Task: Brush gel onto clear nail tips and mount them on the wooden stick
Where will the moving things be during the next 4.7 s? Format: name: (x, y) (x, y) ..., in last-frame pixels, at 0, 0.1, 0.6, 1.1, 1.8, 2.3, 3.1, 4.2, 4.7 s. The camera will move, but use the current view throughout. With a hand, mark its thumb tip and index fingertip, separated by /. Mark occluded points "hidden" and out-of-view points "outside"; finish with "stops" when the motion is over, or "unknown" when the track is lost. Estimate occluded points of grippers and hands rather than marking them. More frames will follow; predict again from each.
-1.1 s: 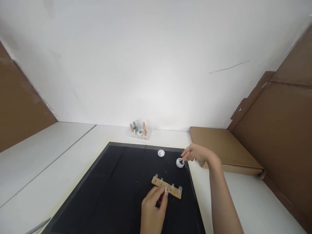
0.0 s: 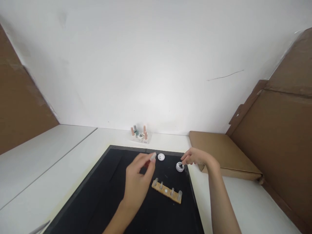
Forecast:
clear nail tip on a small metal stand: (153, 157) (152, 145) (155, 130) (156, 134) (162, 144) stops
pink-handled gel brush: (187, 159) (186, 160) (186, 157) (188, 135) (186, 143) (188, 144) (190, 150) stops
left hand: (153, 159)/(159, 156) (152, 148)/(157, 145) (155, 133)/(162, 130) (155, 137)/(162, 135) (161, 145)/(170, 141) (162, 145)/(170, 142) (161, 145)/(170, 142) (156, 144)/(165, 139) (154, 143)/(161, 140)
right hand: (180, 162)/(180, 161) (180, 162)/(180, 161) (179, 158)/(179, 157) (181, 135)/(175, 131) (187, 148)/(173, 142) (185, 149)/(174, 144) (181, 153)/(175, 144) (188, 153)/(175, 150) (186, 152)/(174, 149)

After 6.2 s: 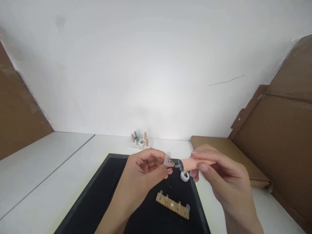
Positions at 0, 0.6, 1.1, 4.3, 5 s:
pink-handled gel brush: (195, 163) (191, 159) (191, 160) (204, 156) (199, 154)
left hand: (173, 166)/(170, 164) (172, 165)/(173, 165) (171, 163)/(171, 168) (170, 164)/(175, 167) (167, 163)/(169, 164)
right hand: (197, 165)/(192, 156) (193, 164)/(192, 162) (193, 167)/(189, 167) (207, 175)/(201, 189) (203, 156)/(199, 153)

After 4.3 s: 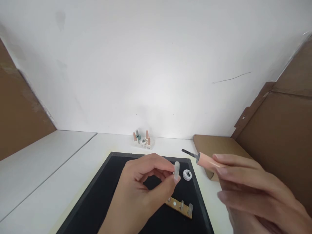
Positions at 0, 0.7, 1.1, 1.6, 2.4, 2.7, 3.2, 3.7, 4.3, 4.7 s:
clear nail tip on a small metal stand: (176, 170) (176, 167) (178, 166) (179, 171) (178, 171) (168, 158) (169, 159) (170, 159) (170, 159) (166, 157)
pink-handled gel brush: (214, 166) (209, 163) (218, 178) (201, 190) (197, 185) (214, 163) (192, 169) (193, 171) (193, 171) (196, 160)
left hand: (174, 174)/(180, 179) (170, 170)/(173, 172) (173, 171)/(176, 172) (173, 172)/(178, 174) (172, 170)/(176, 173) (167, 160)/(167, 160) (171, 162)/(168, 161) (172, 162)/(169, 162) (172, 162)/(171, 162) (167, 157)/(170, 162)
right hand: (218, 189)/(212, 208) (212, 166)/(209, 162) (214, 156)/(214, 170) (182, 179)/(177, 159) (178, 177)/(173, 163) (202, 155)/(204, 163) (188, 170)/(189, 168) (190, 172)/(193, 170) (189, 172)/(191, 170) (191, 158)/(193, 160)

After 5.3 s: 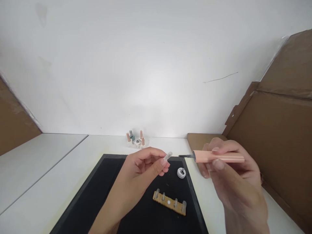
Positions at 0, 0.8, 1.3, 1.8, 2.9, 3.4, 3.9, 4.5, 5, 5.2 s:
clear nail tip on a small metal stand: (168, 157) (176, 164) (175, 165) (176, 164) (179, 169) (180, 170) (180, 171) (177, 168) stops
pink-handled gel brush: (214, 157) (212, 159) (215, 159) (214, 162) (215, 166) (219, 164) (219, 162) (214, 164) (215, 163) (219, 164)
left hand: (167, 158)/(169, 161) (172, 164)/(177, 170) (172, 164)/(176, 171) (168, 162)/(173, 168) (179, 160)/(179, 158) (171, 166)/(178, 170) (171, 167)/(177, 170) (169, 164)/(177, 168) stops
right hand: (213, 159)/(214, 155) (215, 163)/(212, 164) (217, 162)/(214, 166) (212, 160)/(207, 160) (206, 163)/(205, 172) (212, 161)/(211, 167) (213, 161)/(212, 164) (221, 165)/(214, 172) (217, 163)/(212, 168) (221, 165)/(215, 173)

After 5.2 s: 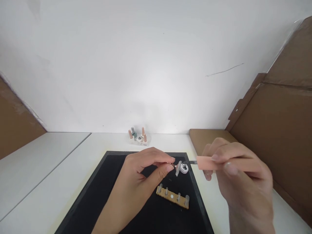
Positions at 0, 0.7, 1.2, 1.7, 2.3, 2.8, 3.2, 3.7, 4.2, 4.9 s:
clear nail tip on a small metal stand: (178, 168) (180, 166) (181, 167) (171, 163) (163, 147) (164, 147) (164, 147) (164, 147) (164, 147) (166, 157)
pink-handled gel brush: (224, 164) (222, 174) (221, 175) (224, 162) (198, 159) (191, 161) (190, 162) (189, 161) (190, 160) (228, 170)
left hand: (170, 163)/(178, 167) (171, 161)/(179, 164) (172, 161)/(180, 165) (167, 159)/(174, 161) (165, 148)/(168, 156) (166, 149)/(166, 156) (166, 149)/(167, 157) (166, 148)/(167, 156) (166, 147)/(167, 156) (164, 153)/(163, 156)
right hand: (227, 166)/(220, 175) (221, 175)/(213, 187) (219, 176)/(211, 185) (216, 158)/(212, 169) (191, 161)/(194, 164) (186, 164)/(186, 163) (184, 164)/(185, 163) (184, 163)/(184, 161) (184, 162)/(185, 161) (217, 170)/(209, 171)

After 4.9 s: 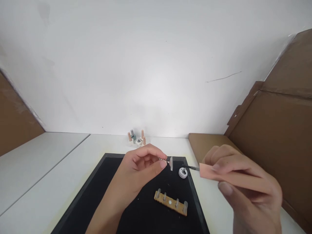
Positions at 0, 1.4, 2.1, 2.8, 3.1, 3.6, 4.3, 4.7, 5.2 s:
clear nail tip on a small metal stand: (171, 163) (178, 168) (182, 176) (184, 176) (187, 178) (186, 181) (188, 182) (182, 176) (180, 173)
pink-handled gel brush: (230, 178) (224, 177) (217, 173) (221, 174) (220, 174) (220, 170) (220, 171) (224, 170) (223, 175)
left hand: (168, 159)/(168, 162) (170, 166)/(172, 169) (176, 176)/(183, 175) (177, 173)/(182, 173) (180, 176)/(185, 175) (180, 179)/(187, 179) (181, 179)/(187, 180) (176, 171)/(180, 172) (178, 168)/(186, 169)
right hand: (220, 178)/(212, 179) (211, 177)/(210, 179) (205, 170)/(208, 178) (215, 173)/(212, 185) (210, 172)/(209, 185) (210, 169)/(209, 176) (207, 171)/(208, 176) (218, 170)/(217, 173) (220, 177)/(214, 179)

